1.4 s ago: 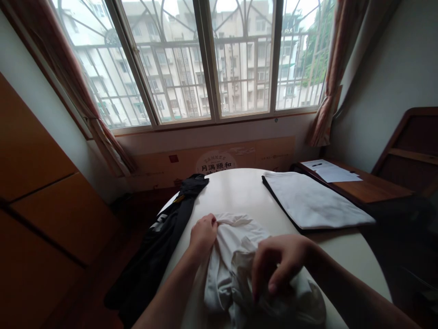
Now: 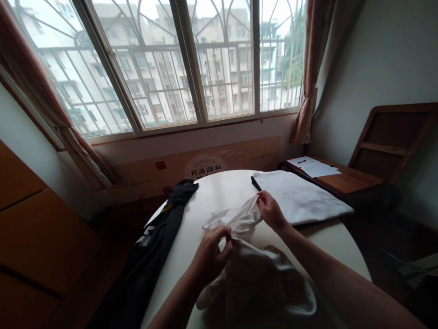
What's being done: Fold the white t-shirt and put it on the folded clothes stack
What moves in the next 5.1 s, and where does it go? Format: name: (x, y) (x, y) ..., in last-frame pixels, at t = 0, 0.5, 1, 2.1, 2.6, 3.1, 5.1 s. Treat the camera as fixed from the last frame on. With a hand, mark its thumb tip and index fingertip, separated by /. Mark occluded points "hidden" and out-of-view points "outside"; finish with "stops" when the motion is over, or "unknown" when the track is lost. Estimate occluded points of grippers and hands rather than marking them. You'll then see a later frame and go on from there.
white t-shirt: (253, 267) (253, 268) (251, 264) (248, 264) (246, 265) (243, 275) hidden
left hand: (232, 245)/(232, 247) (223, 239)/(216, 240) (206, 233)/(215, 219) (211, 222)/(210, 224) (207, 219)/(206, 220) (233, 235)/(227, 238) unknown
right hand: (256, 198)/(254, 199) (255, 195)/(256, 201) (257, 199)/(259, 205) (250, 204)/(249, 204) (250, 202)/(247, 205) (227, 246)/(227, 233) unknown

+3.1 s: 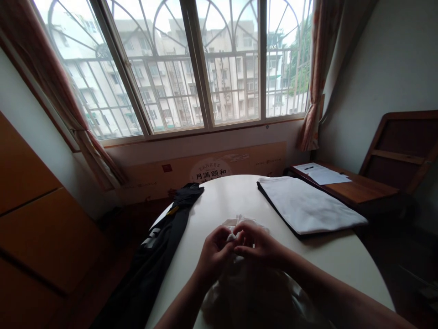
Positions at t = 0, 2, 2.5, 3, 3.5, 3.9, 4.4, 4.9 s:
white t-shirt: (250, 283) hidden (285, 302) (238, 254) (240, 231) (238, 231) (237, 234) (237, 226)

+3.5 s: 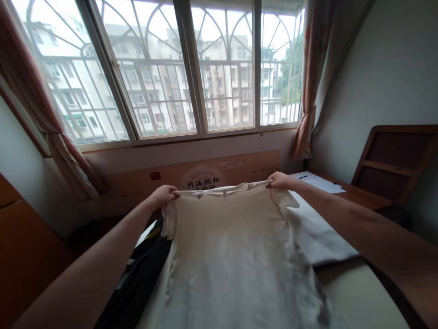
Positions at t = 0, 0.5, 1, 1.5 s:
white t-shirt: (236, 260) (233, 256) (233, 263) (232, 251)
left hand: (179, 197)/(179, 197) (184, 198)/(183, 194) (183, 210)/(187, 210) (203, 208)/(208, 199)
right hand: (267, 189)/(269, 189) (262, 189)/(261, 185) (268, 192)/(263, 195) (245, 198)/(241, 189)

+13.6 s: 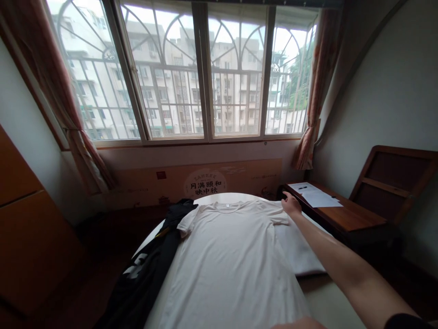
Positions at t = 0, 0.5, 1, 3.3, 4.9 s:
white t-shirt: (229, 259) (231, 266) (237, 303) (237, 303) (231, 258)
right hand: (283, 200)/(284, 193) (267, 217)/(260, 210) outside outside (207, 231)/(208, 226)

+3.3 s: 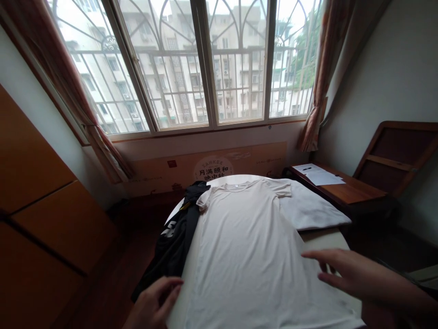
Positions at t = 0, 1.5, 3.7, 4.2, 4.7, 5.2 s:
white t-shirt: (246, 247) (241, 225) stops
left hand: (182, 270)/(185, 270) (188, 187)/(186, 188) (209, 186)/(209, 183) (184, 197)/(184, 194) stops
right hand: (319, 277)/(302, 258) (221, 202)/(221, 199) unknown

